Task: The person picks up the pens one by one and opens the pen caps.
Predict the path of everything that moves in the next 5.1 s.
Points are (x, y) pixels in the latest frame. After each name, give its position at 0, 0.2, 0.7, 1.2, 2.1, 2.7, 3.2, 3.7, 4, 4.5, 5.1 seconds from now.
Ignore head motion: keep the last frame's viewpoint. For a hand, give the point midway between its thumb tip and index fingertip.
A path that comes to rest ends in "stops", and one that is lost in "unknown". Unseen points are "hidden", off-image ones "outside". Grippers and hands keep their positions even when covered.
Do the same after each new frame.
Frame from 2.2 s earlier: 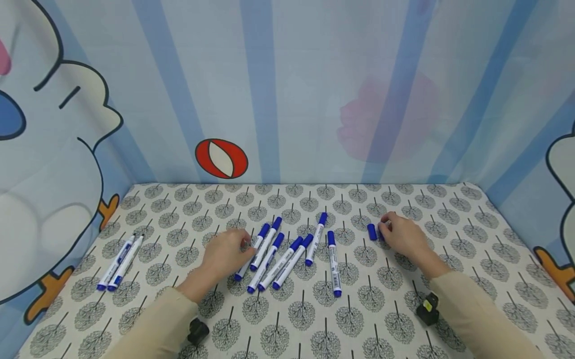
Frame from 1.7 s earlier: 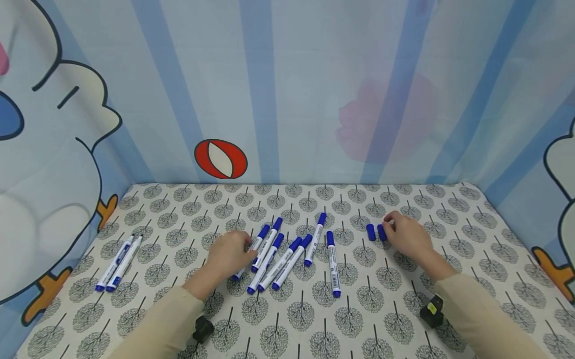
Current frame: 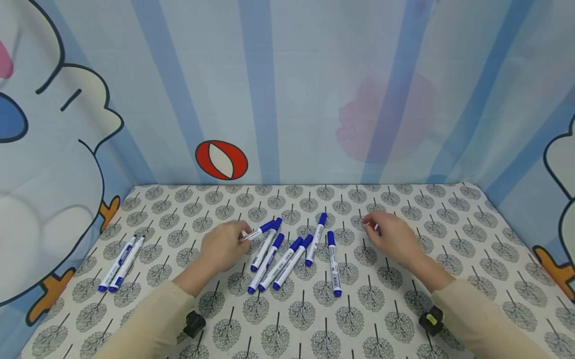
white marker pen with blue end: (252, 235) (256, 235) (274, 234) (286, 238) (300, 243) (303, 243) (303, 242) (304, 243) (304, 244) (303, 245) (265, 239)
blue pen cap: (268, 226) (274, 226) (294, 228) (307, 234) (323, 243) (328, 242) (329, 241) (329, 242) (328, 242) (327, 244) (351, 241)
left hand: (253, 234) (258, 233) (274, 231) (284, 234) (299, 239) (298, 240) (294, 240) (294, 240) (294, 240) (294, 241) (260, 237)
right hand: (357, 222) (350, 223) (334, 229) (322, 229) (313, 236) (315, 238) (317, 238) (317, 239) (317, 239) (316, 241) (339, 236)

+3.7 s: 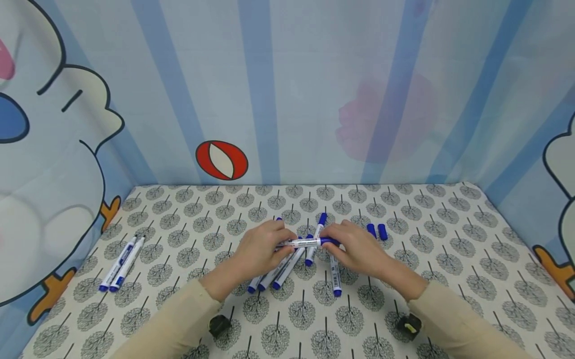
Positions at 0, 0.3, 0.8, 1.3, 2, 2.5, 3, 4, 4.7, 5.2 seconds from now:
white marker pen with blue end: (304, 242) (304, 243) (303, 245) (266, 239) (250, 239) (235, 239) (219, 240) (187, 242) (168, 247) (153, 252)
blue pen cap: (329, 241) (328, 241) (327, 244) (350, 241) (354, 236) (357, 234) (358, 238) (365, 235) stops
left hand: (294, 240) (294, 240) (294, 241) (260, 237) (248, 238) (234, 239) (220, 241) (192, 243) (172, 250) (159, 258)
right hand: (317, 239) (317, 239) (316, 241) (339, 236) (342, 231) (347, 230) (347, 233) (355, 232) (359, 233) (359, 234)

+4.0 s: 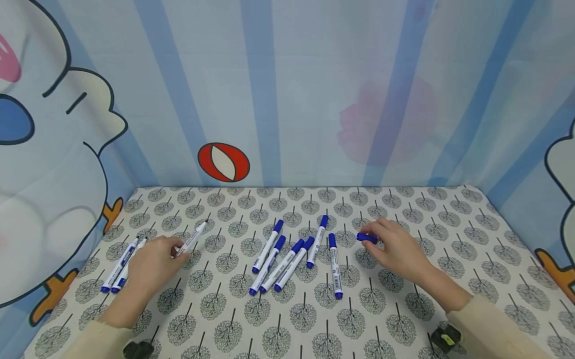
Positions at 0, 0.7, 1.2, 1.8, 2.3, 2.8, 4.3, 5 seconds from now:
white marker pen with blue end: (189, 243) (170, 248) (155, 253) (146, 259) (143, 260) stops
blue pen cap: (367, 237) (370, 239) (371, 239) (370, 240) (370, 240) (370, 241) (371, 237) (376, 231)
left hand: (193, 244) (174, 252) (160, 259) (150, 268) (148, 267) (147, 267) (159, 253) (190, 243)

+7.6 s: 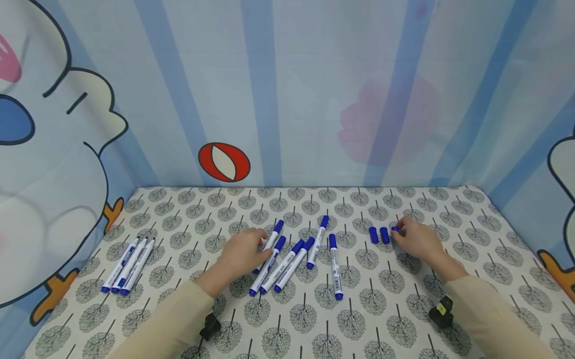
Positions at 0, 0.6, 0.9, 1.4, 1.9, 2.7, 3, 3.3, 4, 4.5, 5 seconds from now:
white marker pen with blue end: (268, 247) (269, 246) (269, 245) (268, 243) (262, 237) (257, 236) (262, 238) (270, 240) (291, 246) (303, 249) (309, 252)
blue pen cap: (279, 226) (278, 226) (278, 226) (278, 227) (276, 222) (277, 225) (283, 229) (291, 233) (314, 242) (327, 247) (334, 250)
left hand: (271, 241) (271, 240) (269, 242) (267, 243) (262, 234) (256, 235) (259, 236) (265, 237) (285, 241) (295, 245) (300, 246)
right hand: (386, 227) (386, 227) (386, 226) (387, 222) (388, 222) (375, 220) (362, 223) (352, 227) (328, 239) (319, 244) (321, 247)

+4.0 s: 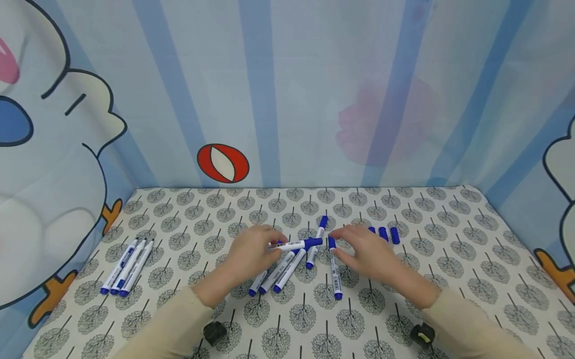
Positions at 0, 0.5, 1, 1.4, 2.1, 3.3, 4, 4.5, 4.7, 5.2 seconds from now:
white marker pen with blue end: (290, 246) (302, 249) (308, 252) (309, 251) (308, 252) (273, 247) (255, 249) (238, 251) (233, 249) (216, 248)
blue pen cap: (314, 242) (326, 246) (333, 250) (334, 248) (333, 250) (348, 244) (354, 247) (360, 245) (363, 244) (367, 245)
left hand: (284, 241) (294, 245) (299, 246) (299, 249) (296, 249) (266, 245) (251, 247) (238, 250) (233, 248) (218, 248)
right hand: (327, 239) (319, 244) (320, 247) (322, 245) (322, 248) (337, 239) (342, 242) (349, 240) (351, 240) (355, 241)

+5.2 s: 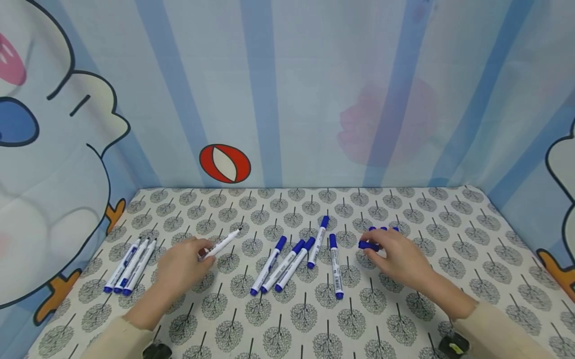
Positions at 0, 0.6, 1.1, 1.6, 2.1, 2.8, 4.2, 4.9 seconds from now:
white marker pen with blue end: (218, 247) (203, 245) (187, 245) (176, 247) (166, 253) (155, 259) stops
left hand: (220, 247) (206, 247) (191, 247) (180, 252) (171, 259) (162, 264) (160, 265) (163, 257)

